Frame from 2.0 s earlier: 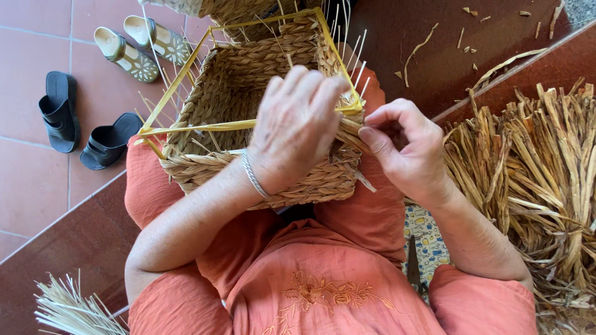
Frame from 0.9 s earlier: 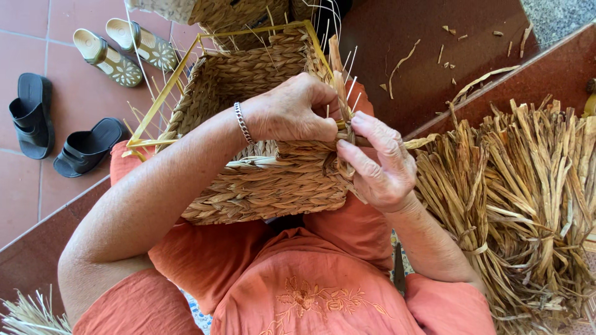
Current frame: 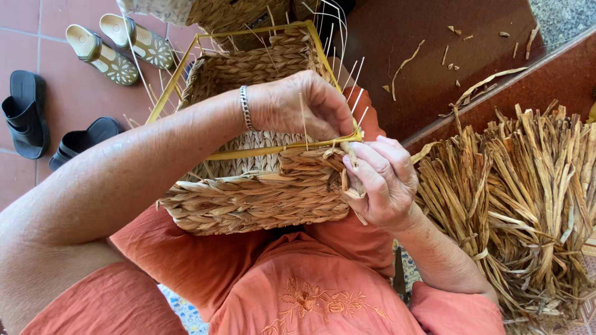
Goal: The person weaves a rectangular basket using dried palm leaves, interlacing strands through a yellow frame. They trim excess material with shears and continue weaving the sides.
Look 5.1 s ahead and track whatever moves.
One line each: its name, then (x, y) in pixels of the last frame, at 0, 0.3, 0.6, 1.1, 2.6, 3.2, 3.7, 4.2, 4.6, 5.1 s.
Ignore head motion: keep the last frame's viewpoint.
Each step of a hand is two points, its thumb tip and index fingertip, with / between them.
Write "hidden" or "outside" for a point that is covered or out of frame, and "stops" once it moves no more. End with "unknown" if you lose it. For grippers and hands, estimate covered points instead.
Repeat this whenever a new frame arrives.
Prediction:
woven rectangular basket with yellow frame: (261, 135) (259, 132) (260, 131) (264, 129) (260, 132) (252, 150) (246, 143) (286, 165) (281, 134) (305, 121)
long dried palm leaf strand: (419, 154) (419, 149) (364, 157) (364, 157) (367, 160) (372, 158) (371, 157) (302, 210) (283, 180) (306, 189)
short dried palm leaf strand: (349, 154) (348, 167) (347, 137) (350, 125) (372, 108) (381, 117) (378, 119) (320, 128) (217, 126) (230, 157)
left hand: (336, 143)/(349, 137) (330, 148)/(344, 143) (332, 133)/(335, 131) (333, 135)/(334, 124) (325, 150)/(336, 107) (322, 146)/(327, 125) (339, 112)/(321, 121) (184, 101)/(189, 113) (139, 111)/(146, 116) (190, 129)/(193, 132)
right hand: (341, 175)/(352, 159) (342, 173)/(352, 162) (368, 139)/(366, 129) (358, 134)/(357, 122) (406, 101)/(403, 105) (423, 125)/(419, 129) (420, 139)/(419, 138) (407, 92)/(415, 79) (382, 82)/(400, 56) (377, 79)/(405, 46)

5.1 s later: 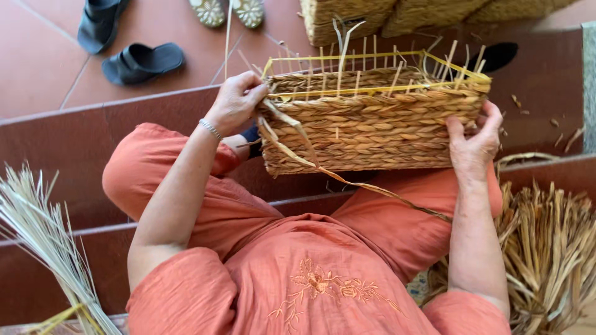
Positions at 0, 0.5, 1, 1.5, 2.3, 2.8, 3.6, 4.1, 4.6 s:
woven rectangular basket with yellow frame: (372, 119) (372, 114) (333, 109) (337, 106) (373, 104) (352, 95) (358, 94) (360, 95) (364, 94)
long dried palm leaf strand: (345, 180) (323, 180) (288, 174) (285, 171) (315, 176) (302, 168) (339, 167) hidden hidden
short dried palm leaf strand: (291, 123) (298, 114) (245, 112) (247, 112) (301, 95) hidden hidden hidden hidden
dried palm leaf strand: hidden hidden hidden (498, 204) (264, 66) (358, 107) (304, 99) (304, 94) (307, 92)
left hand: (271, 82)/(269, 87) (268, 92)/(275, 89) (226, 78)/(232, 78) (225, 75)/(230, 73) (263, 109)/(263, 83) (280, 110)/(279, 99) (297, 103)/(300, 93) (307, 103)/(308, 92) (298, 100)/(296, 81)
right hand: (449, 110)/(486, 92) (466, 111)/(492, 93) (521, 208)/(526, 206) (497, 188)/(502, 191) (285, 68)/(280, 57) (294, 95)/(293, 89) (298, 102)/(293, 77) (306, 92)/(306, 80) (314, 94)/(313, 86)

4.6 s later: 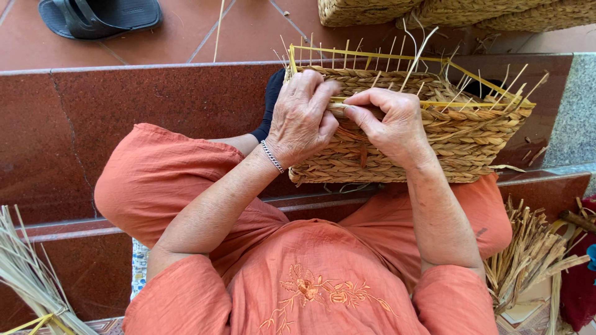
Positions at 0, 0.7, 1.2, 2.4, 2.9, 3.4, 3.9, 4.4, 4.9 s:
woven rectangular basket with yellow frame: (405, 121) (410, 122) (405, 123) (411, 122) (406, 122) (408, 125) (408, 125) (403, 122) (393, 130)
dried palm leaf strand: (340, 105) (328, 117) (399, 120) (344, 100) (373, 115) (355, 119) (368, 103) (349, 108) (417, 125)
left hand: (327, 112)/(330, 92) (322, 104)/(314, 101) (314, 96)/(321, 90) (330, 118)/(332, 111) (327, 85)/(337, 74) (337, 101)/(350, 89) (348, 117)/(349, 102) (336, 103)/(334, 103) (328, 87)/(327, 83)
right hand: (347, 109)/(347, 99) (330, 118)/(344, 121) (459, 122)/(476, 126) (350, 102)/(372, 99) (398, 121)/(403, 120) (370, 129)/(374, 118) (381, 99)/(391, 87) (357, 106)/(381, 111) (489, 153)/(496, 157)

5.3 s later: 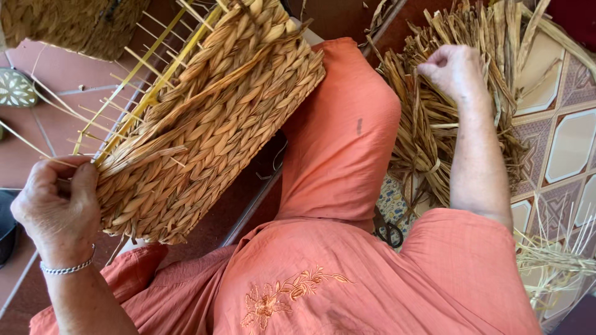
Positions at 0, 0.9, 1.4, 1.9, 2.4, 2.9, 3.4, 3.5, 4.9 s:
woven rectangular basket with yellow frame: (200, 121) (203, 107) (200, 110) (209, 102) (191, 115) (197, 109) (213, 105) (216, 102) (198, 108)
dried palm leaf strand: (419, 73) (151, 147) (137, 150) (170, 133) (142, 136) (146, 132) (207, 80) (215, 71) (158, 122)
left hand: (86, 164)/(86, 166) (124, 163)/(120, 166) (145, 168)/(138, 172) (127, 133)/(115, 114) (174, 156)/(153, 137) (152, 153)/(145, 154) (144, 125)/(140, 113) (152, 127)/(150, 116) (166, 147)/(156, 148)
right hand: (415, 64)/(423, 61) (162, 123)/(171, 120) (140, 140)/(157, 134) (185, 134)/(171, 122) (135, 134)/(131, 131) (151, 121)/(162, 106) (244, 42)/(266, 35) (254, 24)/(278, 10) (156, 112)/(179, 88)

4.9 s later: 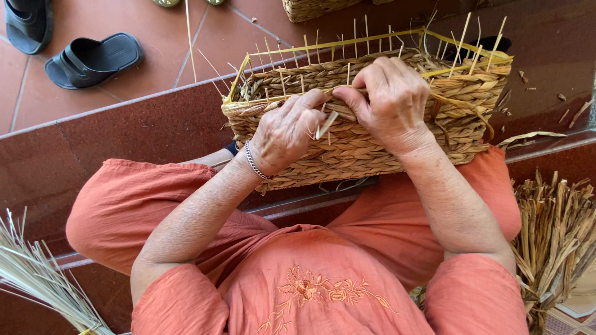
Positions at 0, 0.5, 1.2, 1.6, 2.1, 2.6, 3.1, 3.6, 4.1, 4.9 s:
woven rectangular basket with yellow frame: (368, 112) (367, 110) (364, 111) (363, 114) (362, 109) (344, 113) (342, 110) (341, 110) (353, 110) (367, 109)
dried palm leaf strand: (331, 98) (346, 110) (368, 108) (361, 92) (351, 97) (384, 102) (359, 95) (362, 99) hidden hidden
dried palm leaf strand: hidden hidden hidden hidden hidden hidden (503, 215) (511, 207) (435, 92) (451, 108)
left hand: (317, 119)/(316, 115) (320, 80)/(322, 47) (329, 109)/(348, 81) (337, 104)/(342, 91) (333, 106)/(336, 101) (314, 90)/(313, 82) (293, 81)/(292, 81) (302, 85)/(298, 85) (326, 97)/(325, 92) (340, 96)/(339, 92)
right hand: (333, 89)/(365, 88) (351, 116)/(369, 101) (374, 109)/(385, 107) (378, 82)/(389, 82) (359, 90)/(390, 94) (446, 120)/(461, 124) (508, 211)/(517, 206) (511, 202)/(521, 202) (452, 97)/(457, 95) (365, 103)/(374, 99)

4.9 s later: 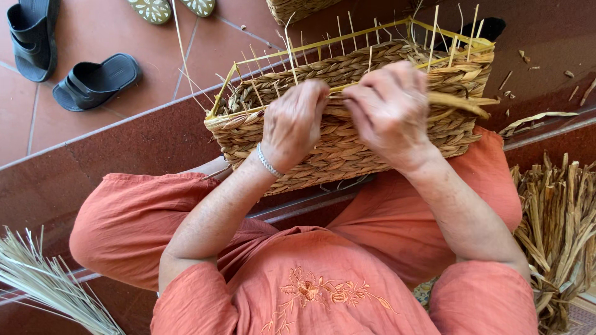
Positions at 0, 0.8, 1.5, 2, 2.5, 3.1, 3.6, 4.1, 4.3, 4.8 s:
dried palm leaf strand: (438, 99) (382, 132) (444, 66) (352, 56) (352, 86) (349, 93) (329, 89) (334, 93) (372, 61) hidden
left hand: (325, 95)/(323, 92) (324, 92)/(327, 93) (329, 104)/(328, 102) (336, 111)/(335, 105) (329, 98)/(335, 95) (337, 109)/(341, 110) (323, 56)/(315, 45) (353, 55)/(325, 89) (365, 88)/(351, 96) (383, 81)/(385, 76)
right hand: (350, 100)/(357, 96) (443, 164)/(446, 155) (397, 129)/(406, 124) (350, 122)/(342, 111) (357, 129)/(347, 123) (366, 127)/(370, 118) (350, 135)/(358, 110) (338, 134)/(332, 115) (339, 134)/(331, 116) (344, 137)/(342, 123)

